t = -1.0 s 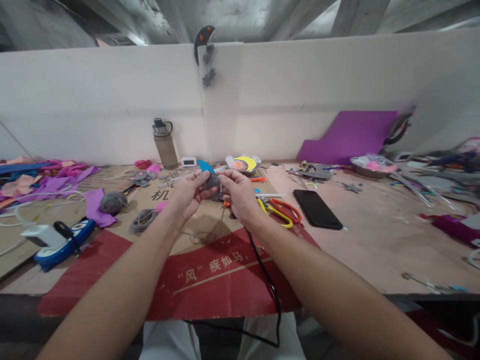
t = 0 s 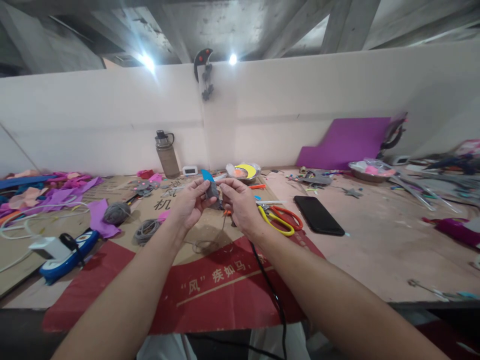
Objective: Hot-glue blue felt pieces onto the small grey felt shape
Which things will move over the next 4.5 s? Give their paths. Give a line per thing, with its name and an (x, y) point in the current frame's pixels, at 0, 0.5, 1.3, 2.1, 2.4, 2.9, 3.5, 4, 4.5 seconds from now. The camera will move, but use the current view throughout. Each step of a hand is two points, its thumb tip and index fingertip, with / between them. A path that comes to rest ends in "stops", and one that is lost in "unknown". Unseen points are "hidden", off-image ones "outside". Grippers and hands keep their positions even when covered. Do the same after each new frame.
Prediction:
grey and blue felt crescent with string: (210, 185) (211, 185) (209, 185) (201, 182) (204, 182) (208, 182) (211, 188) (209, 184) (200, 180)
left hand: (211, 182)/(208, 181) (210, 183)/(207, 183) (214, 183)/(209, 184) (200, 179)/(199, 180) (204, 179)/(201, 180) (210, 182)/(207, 183) (215, 185)/(211, 185) (210, 184)/(208, 185) (200, 177)/(198, 178)
right hand: (220, 184)/(217, 184) (222, 181)/(218, 185) (220, 183)/(217, 185) (235, 181)/(237, 188) (223, 191)/(222, 187) (218, 184)/(216, 185) (219, 185)/(220, 191) (228, 181)/(223, 183) (271, 215)/(272, 218)

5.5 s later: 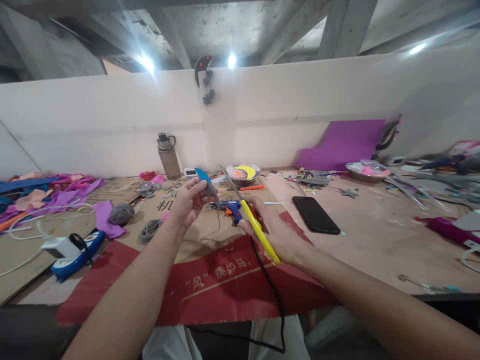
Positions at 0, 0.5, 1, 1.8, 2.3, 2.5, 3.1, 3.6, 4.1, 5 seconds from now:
grey and blue felt crescent with string: (208, 183) (208, 183) (210, 185) (211, 186) (208, 185) (207, 184) (211, 185) (209, 185) (211, 185) (220, 191)
scissors with red and yellow handles: (251, 217) (246, 218) (241, 219) (240, 220) (254, 224) (293, 234) (304, 238) stops
left hand: (209, 182)/(206, 183) (209, 181)/(206, 183) (211, 182)/(207, 183) (211, 182)/(208, 183) (206, 181)/(204, 182) (207, 181)/(203, 181) (214, 183)/(210, 184) (212, 181)/(209, 183) (212, 183)/(210, 183) (218, 183)/(218, 188)

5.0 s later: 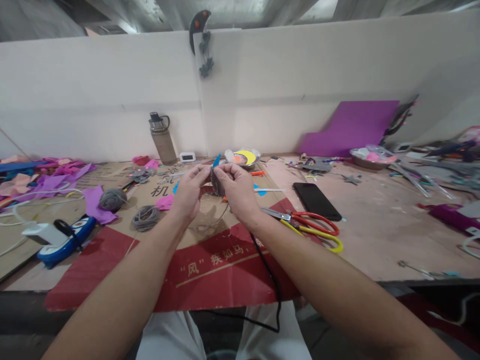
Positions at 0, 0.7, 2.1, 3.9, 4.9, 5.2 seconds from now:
grey and blue felt crescent with string: (216, 175) (215, 168) (217, 173) (182, 163) (191, 169) (193, 169)
blue hot glue gun: (224, 193) (224, 193) hidden hidden (216, 170) (217, 169)
left hand: (214, 167)/(213, 172) (218, 175)/(211, 167) (218, 170)/(214, 172) (176, 157)/(172, 161) (186, 164)/(183, 166) (188, 164)/(185, 166)

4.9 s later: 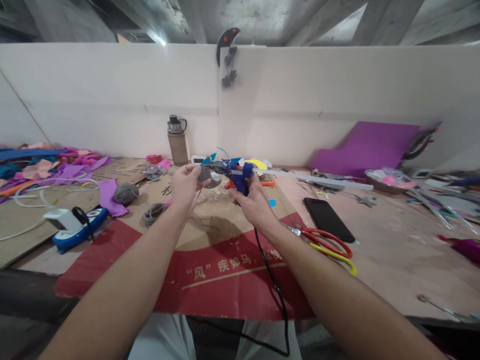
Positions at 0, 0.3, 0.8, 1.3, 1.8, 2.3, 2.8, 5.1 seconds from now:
blue hot glue gun: (237, 175) (238, 175) (238, 174) (240, 174) (242, 173) (243, 170) (245, 169) hidden
left hand: (203, 166)/(199, 168) (205, 166)/(201, 167) (204, 166)/(202, 167) (204, 165)/(202, 168) (204, 165)/(202, 168) (203, 166)/(202, 168) (203, 166)/(200, 168) (212, 171)/(214, 168)

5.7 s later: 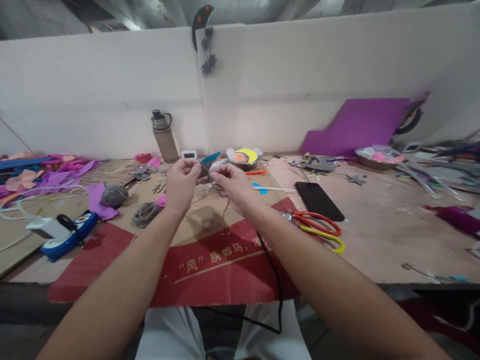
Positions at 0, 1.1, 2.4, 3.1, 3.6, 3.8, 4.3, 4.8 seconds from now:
grey and blue felt crescent with string: (206, 167) (217, 173) (216, 171) (217, 173) (219, 174) (220, 174) (214, 174) (221, 177)
left hand: (201, 165)/(200, 165) (212, 168)/(209, 170) (214, 169)/(209, 170) (212, 169)/(208, 171) (214, 170)/(213, 169) (217, 171)/(215, 169) (209, 172)/(209, 170) (219, 172)/(209, 171)
right hand: (208, 174)/(214, 174) (228, 163)/(230, 166) (229, 164)/(230, 171) (227, 165)/(228, 168) (228, 164)/(230, 172) (228, 165)/(229, 172) (220, 168)/(221, 174) (229, 166)/(228, 173)

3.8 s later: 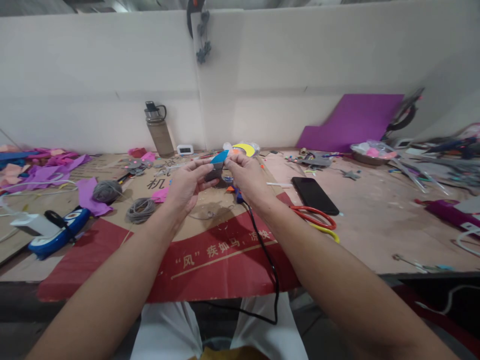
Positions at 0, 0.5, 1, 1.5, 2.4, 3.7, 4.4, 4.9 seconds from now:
grey and blue felt crescent with string: (217, 168) (210, 168) (218, 172) (222, 166) (216, 168) (205, 155) (211, 157) (176, 150)
left hand: (213, 165)/(211, 163) (206, 166)/(205, 164) (215, 167)/(205, 165) (220, 176)/(220, 167) (216, 168)/(219, 165) (198, 157)/(199, 159) (206, 158)/(203, 160) (165, 148)/(162, 151)
right hand: (225, 159)/(225, 167) (216, 162)/(218, 169) (226, 160)/(225, 168) (227, 161)/(225, 166) (217, 164)/(214, 167) (199, 179)/(207, 171) (217, 165)/(215, 166) (216, 168)/(223, 182)

